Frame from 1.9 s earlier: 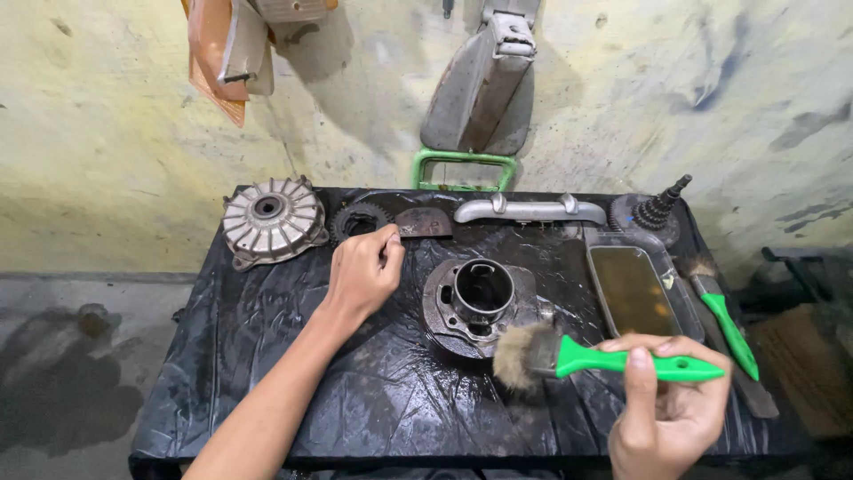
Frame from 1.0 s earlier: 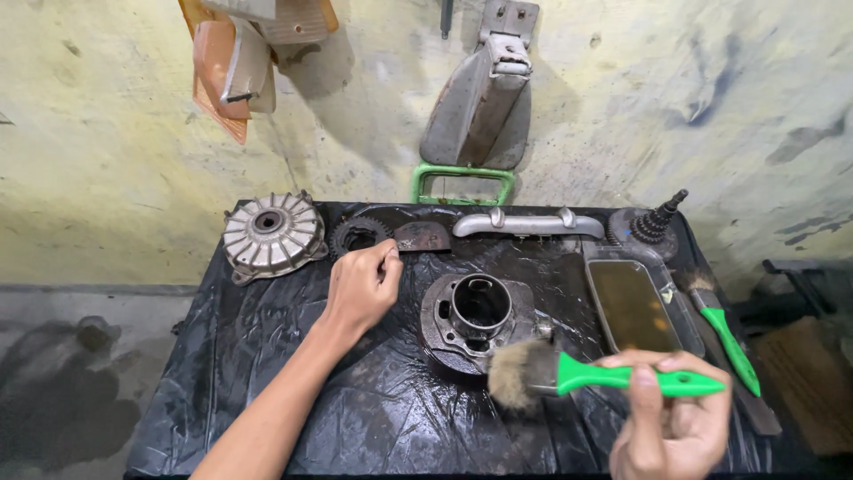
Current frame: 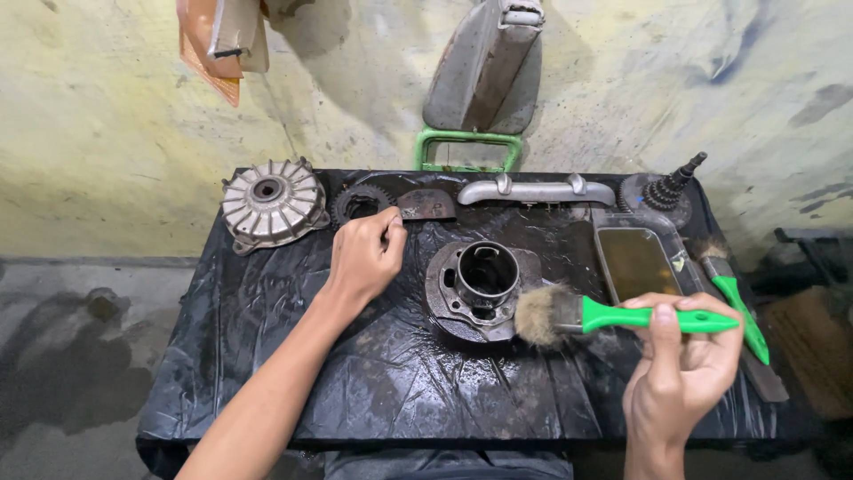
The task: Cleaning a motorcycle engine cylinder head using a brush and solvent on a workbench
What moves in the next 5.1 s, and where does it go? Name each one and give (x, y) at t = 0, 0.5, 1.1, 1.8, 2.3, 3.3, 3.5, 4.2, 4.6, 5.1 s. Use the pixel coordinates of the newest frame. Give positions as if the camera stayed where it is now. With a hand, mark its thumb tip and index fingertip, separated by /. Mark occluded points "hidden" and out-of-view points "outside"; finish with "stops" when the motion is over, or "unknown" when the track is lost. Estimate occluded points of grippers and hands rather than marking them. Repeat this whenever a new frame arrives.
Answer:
green-handled paintbrush: (613, 316) (629, 301) (602, 221) (578, 203) (568, 221) (574, 241) (559, 291) (585, 341) (563, 347) (616, 287)
right hand: (664, 306)/(687, 311) (683, 295)/(709, 301) (634, 182)/(634, 165) (605, 161)/(600, 147) (584, 174)/(574, 160) (585, 197)/(579, 184) (583, 248)/(587, 229) (628, 327)/(658, 327) (604, 335)/(636, 341) (668, 266)/(694, 263)

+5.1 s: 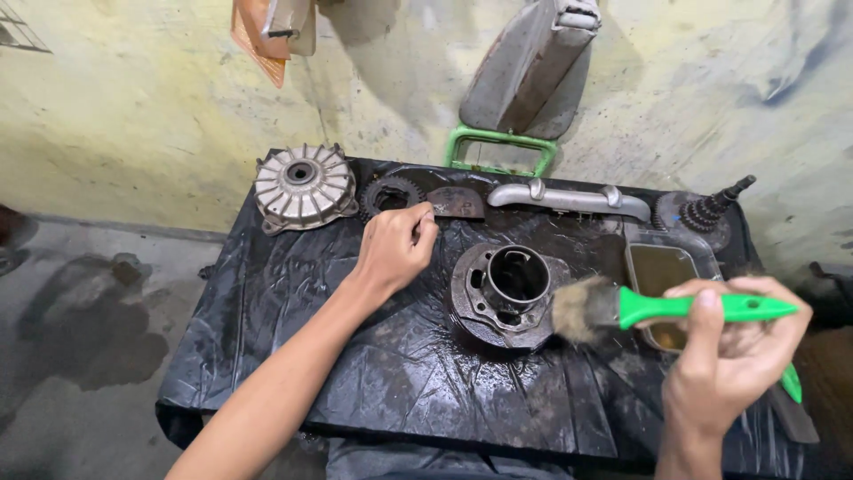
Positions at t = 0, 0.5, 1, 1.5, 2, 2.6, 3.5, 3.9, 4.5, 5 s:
green-handled paintbrush: (653, 307) (649, 208) (609, 235) (604, 214) (600, 339) (623, 357) (624, 362) (604, 383) (626, 322) (645, 308)
right hand: (713, 290)/(742, 290) (689, 174)/(703, 162) (631, 185)/(617, 170) (641, 177)/(640, 162) (643, 306)/(663, 299) (624, 368)/(660, 386) (620, 392)/(650, 412) (611, 397)/(657, 422) (625, 332)/(656, 347) (660, 318)/(694, 331)

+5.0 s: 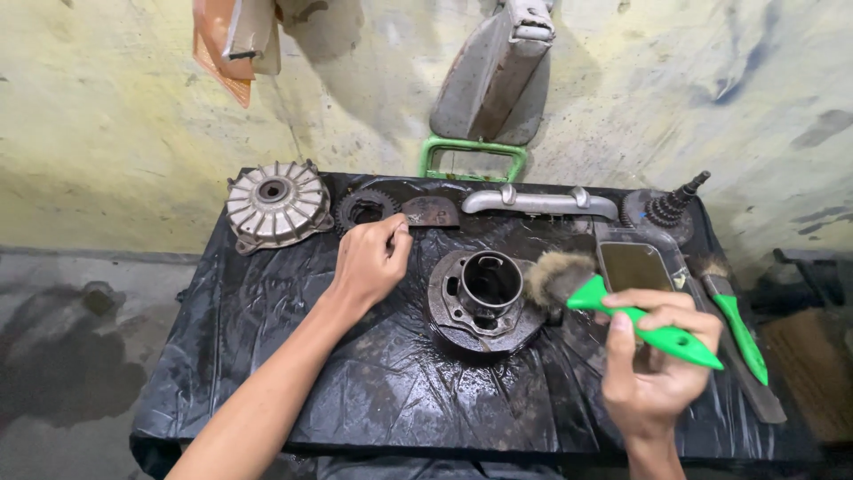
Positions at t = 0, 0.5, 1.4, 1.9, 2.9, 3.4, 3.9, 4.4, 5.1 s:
green-handled paintbrush: (608, 305) (541, 216) (526, 326) (537, 339) (528, 350) (496, 336) (513, 347) (526, 335) (519, 326)
right hand: (621, 314)/(653, 325) (550, 217)/(561, 210) (527, 332)/(547, 334) (562, 348)/(567, 356) (552, 359)/(570, 363) (508, 364)/(518, 364) (536, 376)/(539, 379) (552, 357)/(566, 359) (543, 329)/(548, 334)

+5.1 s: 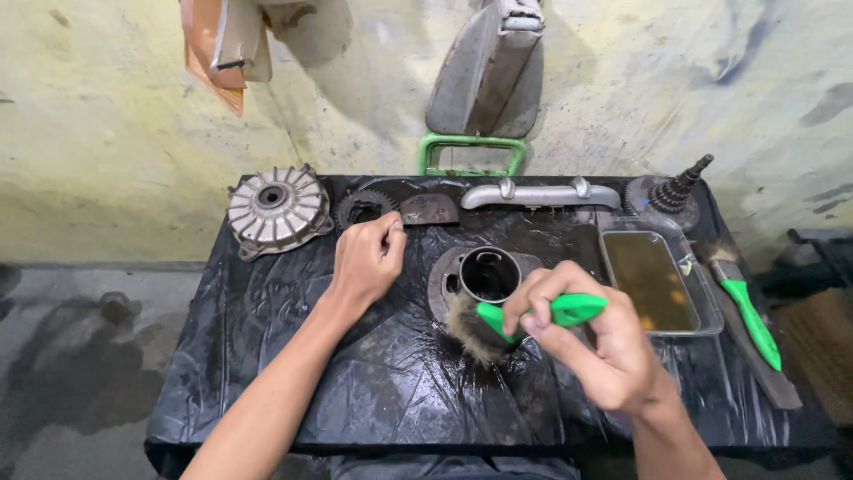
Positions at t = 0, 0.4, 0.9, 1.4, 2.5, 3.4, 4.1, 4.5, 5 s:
green-handled paintbrush: (512, 320) (540, 327) (593, 310) (522, 329) (603, 314) (623, 286) (599, 348) (601, 268) (596, 271)
right hand: (536, 322)/(542, 327) (575, 335)/(585, 345) (628, 322)/(637, 335) (547, 342)/(552, 350) (641, 324)/(655, 334) (662, 296)/(683, 296) (633, 339)/(651, 349) (635, 258)/(650, 266) (626, 271)/(643, 277)

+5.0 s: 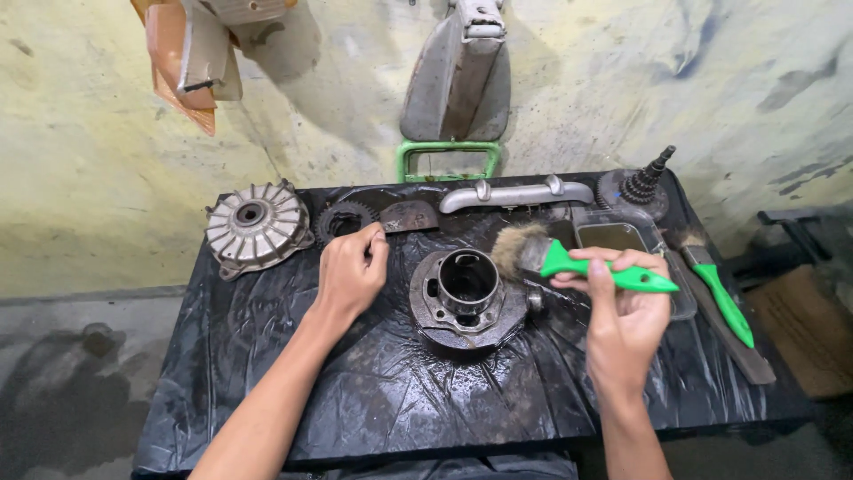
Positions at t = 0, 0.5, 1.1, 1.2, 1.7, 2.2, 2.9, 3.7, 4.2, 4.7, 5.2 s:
green-handled paintbrush: (570, 264) (591, 332) (559, 339) (576, 311) (552, 230) (553, 224) (551, 229) (550, 233) (560, 229) (570, 211) (553, 218)
right hand: (598, 262)/(614, 266) (623, 318)/(640, 327) (565, 323)/(591, 311) (584, 289)/(612, 278) (536, 200)/(535, 183) (551, 185)/(559, 171) (542, 188)/(548, 177) (541, 192)/(546, 183) (551, 189)/(556, 168) (572, 165)/(575, 142) (558, 168)/(553, 150)

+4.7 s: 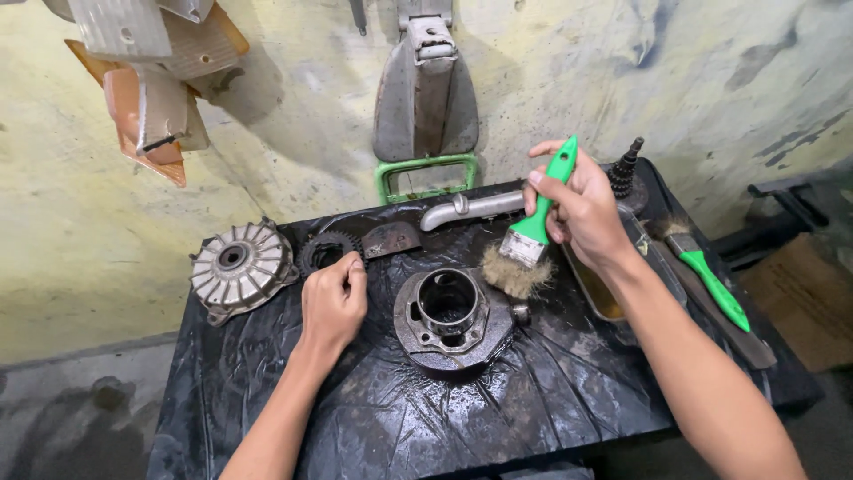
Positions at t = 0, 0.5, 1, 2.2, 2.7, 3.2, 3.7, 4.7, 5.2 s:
green-handled paintbrush: (536, 220) (522, 227) (419, 232) (528, 262) (501, 286) (501, 279) (522, 242) (451, 211) (416, 321)
right hand: (530, 174)/(531, 150) (518, 178)/(513, 160) (408, 223)/(407, 205) (531, 222)/(522, 217) (483, 255)/(473, 245) (481, 238)/(471, 231) (501, 192)/(489, 182) (444, 194)/(435, 167) (423, 317)/(418, 320)

